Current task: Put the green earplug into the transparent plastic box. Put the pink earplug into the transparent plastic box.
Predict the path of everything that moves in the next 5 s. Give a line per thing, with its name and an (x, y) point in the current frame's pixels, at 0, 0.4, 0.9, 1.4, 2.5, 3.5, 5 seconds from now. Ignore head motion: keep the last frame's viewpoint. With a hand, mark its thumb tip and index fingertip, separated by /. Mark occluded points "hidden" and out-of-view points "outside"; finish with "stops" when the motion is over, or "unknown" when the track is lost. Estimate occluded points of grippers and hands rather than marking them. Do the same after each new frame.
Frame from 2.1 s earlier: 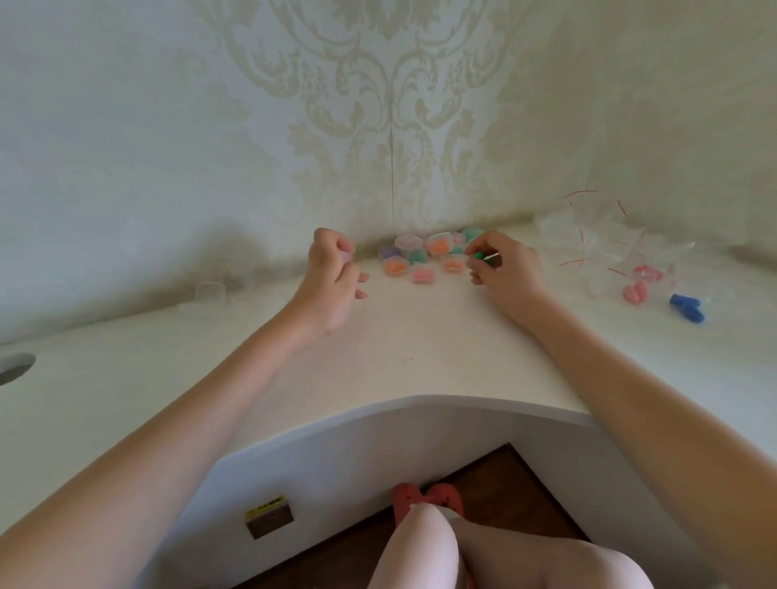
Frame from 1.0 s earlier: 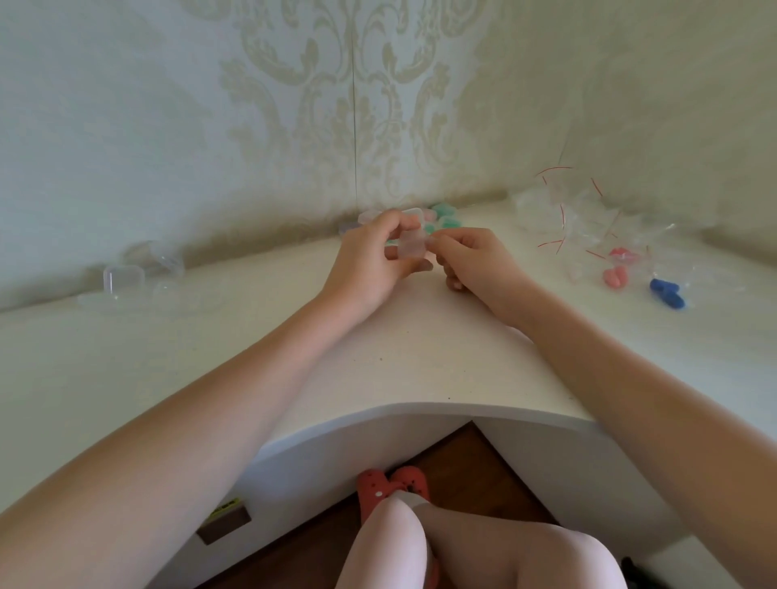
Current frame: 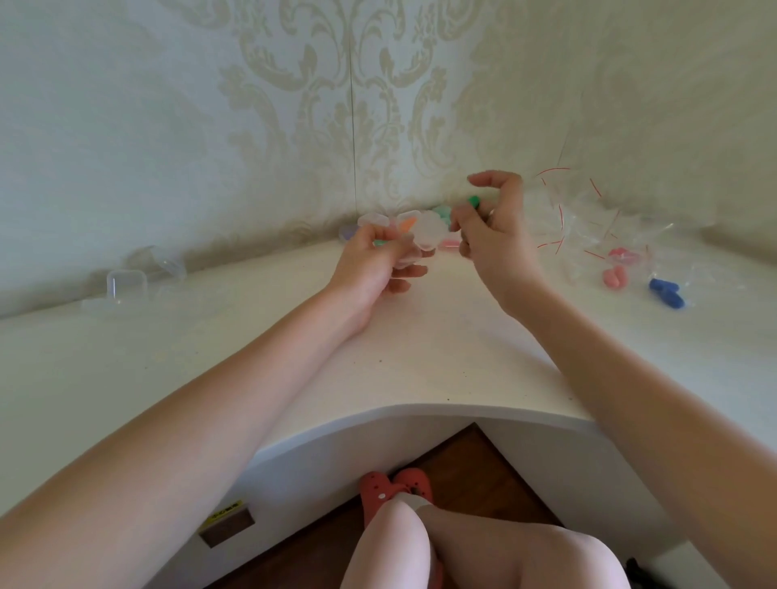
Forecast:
green earplugs: (475, 202) (430, 201) (414, 253) (414, 246) (410, 244) (410, 252) (456, 234)
small transparent plastic box: (419, 239) (395, 236) (417, 256) (421, 253) (415, 251) (409, 251) (456, 234)
left hand: (410, 235)/(401, 239) (393, 236)/(391, 239) (411, 236)/(432, 242) (420, 255)/(435, 245) (413, 249)/(427, 243) (410, 246)/(425, 238) (281, 236)/(296, 236)
right hand: (464, 207)/(472, 187) (441, 209)/(431, 197) (427, 251)/(415, 246) (429, 234)/(423, 229) (416, 253)/(414, 254) (421, 231)/(422, 214) (449, 240)/(447, 203)

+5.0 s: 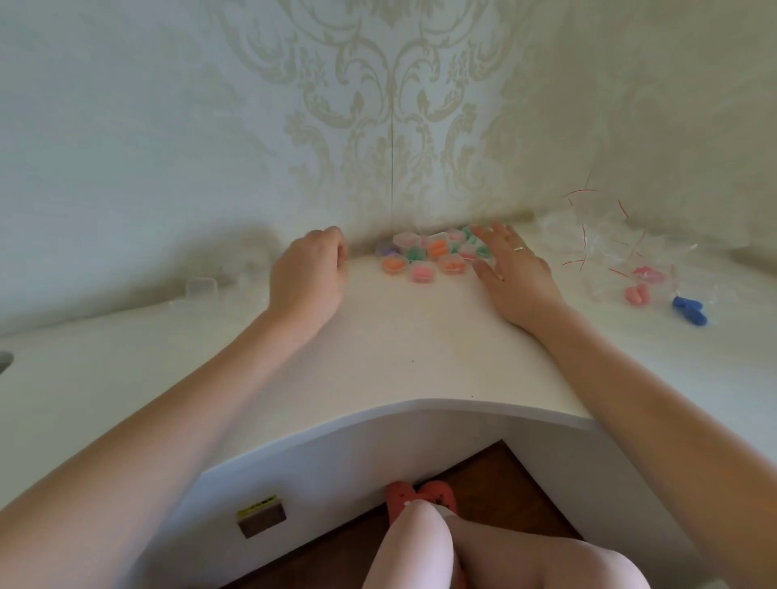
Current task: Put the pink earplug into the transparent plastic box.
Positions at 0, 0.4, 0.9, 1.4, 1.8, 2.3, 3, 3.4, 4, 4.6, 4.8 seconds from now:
pair of pink earplugs: (637, 295) (637, 295) (542, 287) (463, 281) (456, 280) (453, 260) hidden hidden hidden (460, 227) (454, 241)
clear zip bag with red stripe: (617, 284) (610, 256) (600, 217) (474, 253) (474, 259) (468, 252) (477, 246) (470, 247) (470, 256) (470, 235) (474, 245)
left hand: (328, 251)/(340, 251) (281, 291)/(289, 284) (455, 260)/(459, 256) (467, 258)/(464, 257) (454, 255)/(443, 254) (418, 236)/(413, 240) (475, 251)/(477, 260) (463, 253)/(464, 266) (449, 246)/(443, 258) (431, 235)/(439, 247) (440, 237)/(448, 240)
right hand: (476, 256)/(474, 223) (579, 242)/(603, 197) (604, 213)/(602, 207) (484, 238)/(481, 240) (500, 241)/(487, 244) (505, 240)/(515, 248) (473, 242)/(491, 256) (475, 246)/(475, 269) (492, 260)/(477, 258) (501, 265)/(473, 206) (490, 267)/(455, 221)

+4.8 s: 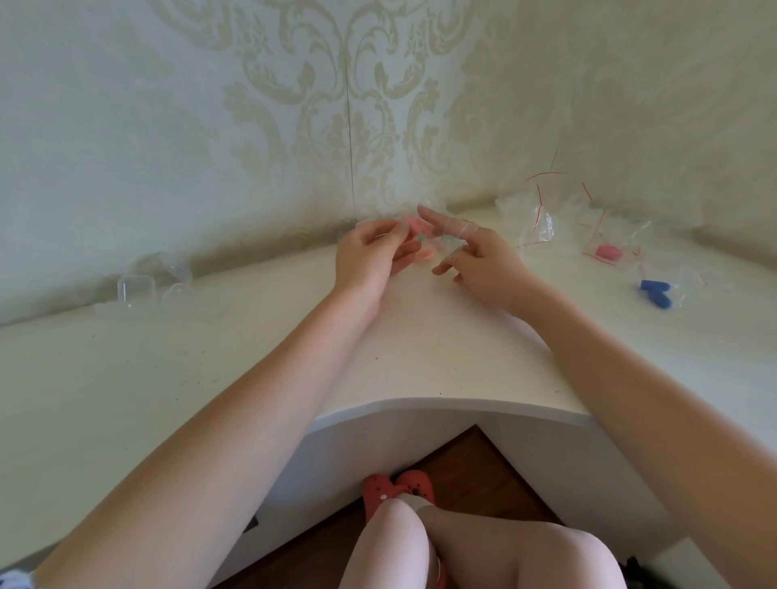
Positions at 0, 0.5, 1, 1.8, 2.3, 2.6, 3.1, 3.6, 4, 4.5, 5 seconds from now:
pair of pink earplugs: (420, 227) (428, 240) (431, 246) (455, 221) (439, 241) (498, 210) (476, 235) (469, 242) (468, 246) (432, 256) (432, 248)
clear zip bag with red stripe: (439, 231) (441, 241) (440, 248) (399, 232) (404, 229) (515, 226) (516, 236) (516, 246) stops
small transparent plastic box: (209, 303) (209, 303) (209, 303) (209, 303) (209, 303) (209, 303) (209, 303) (265, 278) (312, 257) (373, 230) (421, 228)
left hand: (405, 224)/(412, 227) (419, 240)/(421, 240) (422, 244)/(417, 249) (358, 244)/(359, 237) (380, 234)/(386, 230) (397, 232)/(390, 230) (384, 245)/(390, 241) (215, 280)/(208, 282) (201, 299)/(210, 295) (399, 250)/(394, 216) (421, 247)/(415, 239)
right hand: (457, 254)/(420, 206) (423, 243)/(426, 240) (422, 252)/(415, 232) (446, 230)/(445, 223) (433, 250)/(430, 245) (492, 215)/(487, 213) (476, 239)/(471, 238) (462, 249)/(463, 246) (462, 253)/(459, 252) (447, 259)/(429, 269) (426, 246)/(432, 269)

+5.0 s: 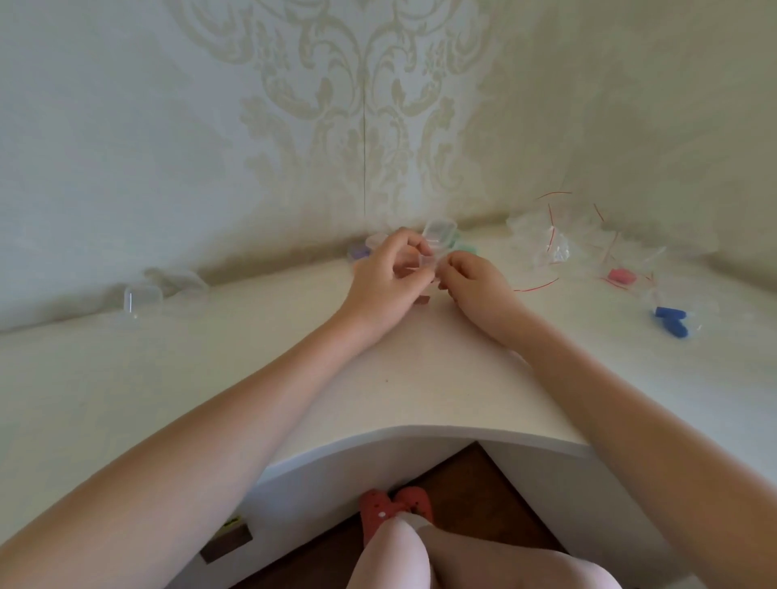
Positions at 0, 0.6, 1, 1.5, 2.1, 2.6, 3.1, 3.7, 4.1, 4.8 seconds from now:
pair of pink earplugs: (443, 268) (442, 258) (440, 261) (431, 268) (433, 265) (423, 265) (429, 264) (435, 264) (452, 268) (452, 266)
small transparent plastic box: (433, 247) (414, 253) (421, 258) (429, 268) (430, 264) (428, 262) (427, 258) (435, 263) (452, 268) (452, 266)
left hand: (433, 265)/(428, 258) (418, 263)/(410, 245) (432, 272)/(422, 256) (423, 264)/(437, 261) (431, 270)/(431, 256) (430, 274)/(437, 256) (427, 268)/(424, 251) (433, 268)/(427, 260) (418, 286)/(425, 275) (420, 267)/(442, 270)
right hand: (438, 264)/(442, 287) (451, 251)/(457, 249) (434, 271)/(436, 265) (439, 276)/(429, 271) (433, 270)/(440, 266) (435, 262)/(418, 248) (465, 254)/(439, 220) (436, 259)/(433, 251) (465, 269)/(457, 261) (613, 281)/(595, 255)

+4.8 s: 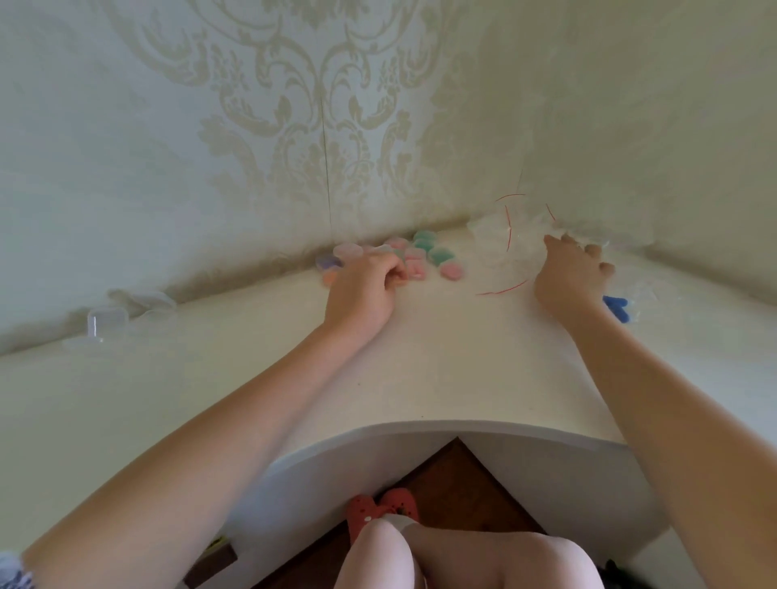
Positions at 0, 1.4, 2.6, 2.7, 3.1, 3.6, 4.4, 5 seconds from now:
pair of pink earplugs: hidden (410, 270) (403, 285) (408, 279) (434, 234) hidden hidden (422, 242)
clear zip bag with red stripe: (583, 247) (411, 260) (418, 261) (421, 256) (436, 234) (427, 251) (430, 253) (436, 243)
left hand: (386, 273)/(407, 274) (403, 260)/(413, 274) (421, 255)/(398, 249) (406, 250)/(391, 246) (412, 237)/(392, 244) (422, 251)/(422, 264) (406, 256)/(404, 278) (407, 236)/(393, 238)
right hand: (564, 275)/(548, 252) (418, 280)/(417, 269) (431, 265)/(430, 268) (444, 253)/(442, 255) (461, 229)/(470, 241) (422, 269)/(435, 270) (449, 253)/(451, 250) (451, 261)/(420, 211)

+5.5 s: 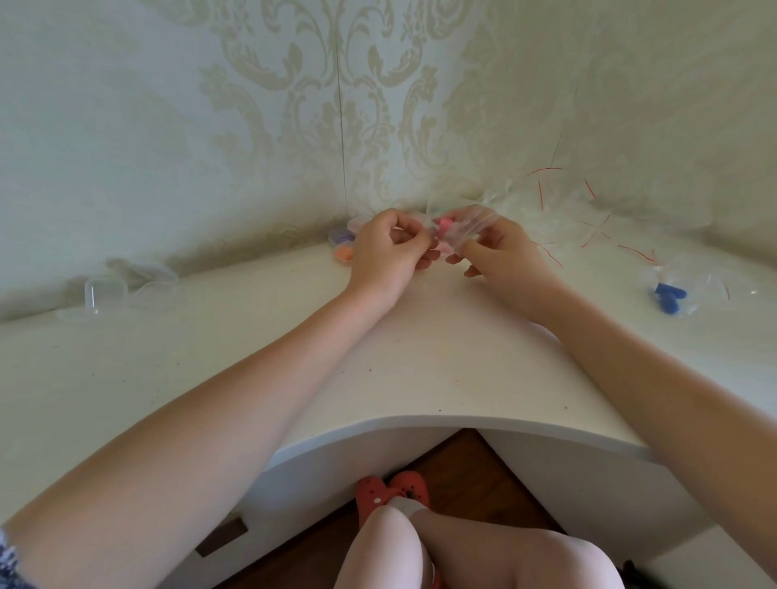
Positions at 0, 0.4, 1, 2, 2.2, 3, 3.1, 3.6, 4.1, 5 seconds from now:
pair of pink earplugs: (446, 227) (456, 228) (458, 222) (448, 230) (478, 205) (521, 194) (548, 190) (531, 211) (430, 247) (378, 250)
clear zip bag with red stripe: (458, 228) (452, 222) (449, 229) (422, 225) (424, 221) (497, 217) (513, 225) stops
small transparent plastic box: (153, 283) (153, 283) (153, 283) (153, 283) (153, 283) (153, 283) (153, 283) (153, 283) (186, 274) (235, 260)
left hand: (432, 227)/(422, 235) (421, 228)/(419, 230) (445, 237)/(431, 239) (402, 232)/(418, 231) (384, 230)/(404, 230) (428, 242)/(409, 229) (428, 242)/(409, 230) (415, 234)/(407, 233) (239, 253)/(230, 259) (243, 287)/(261, 273)
right hand: (444, 228)/(438, 220) (449, 224)/(455, 226) (447, 229)/(442, 224) (450, 232)/(448, 233) (475, 203)/(469, 215) (527, 185)/(515, 206) (551, 184)/(535, 200) (537, 205)/(542, 217) (431, 244)/(435, 244) (376, 246)/(382, 258)

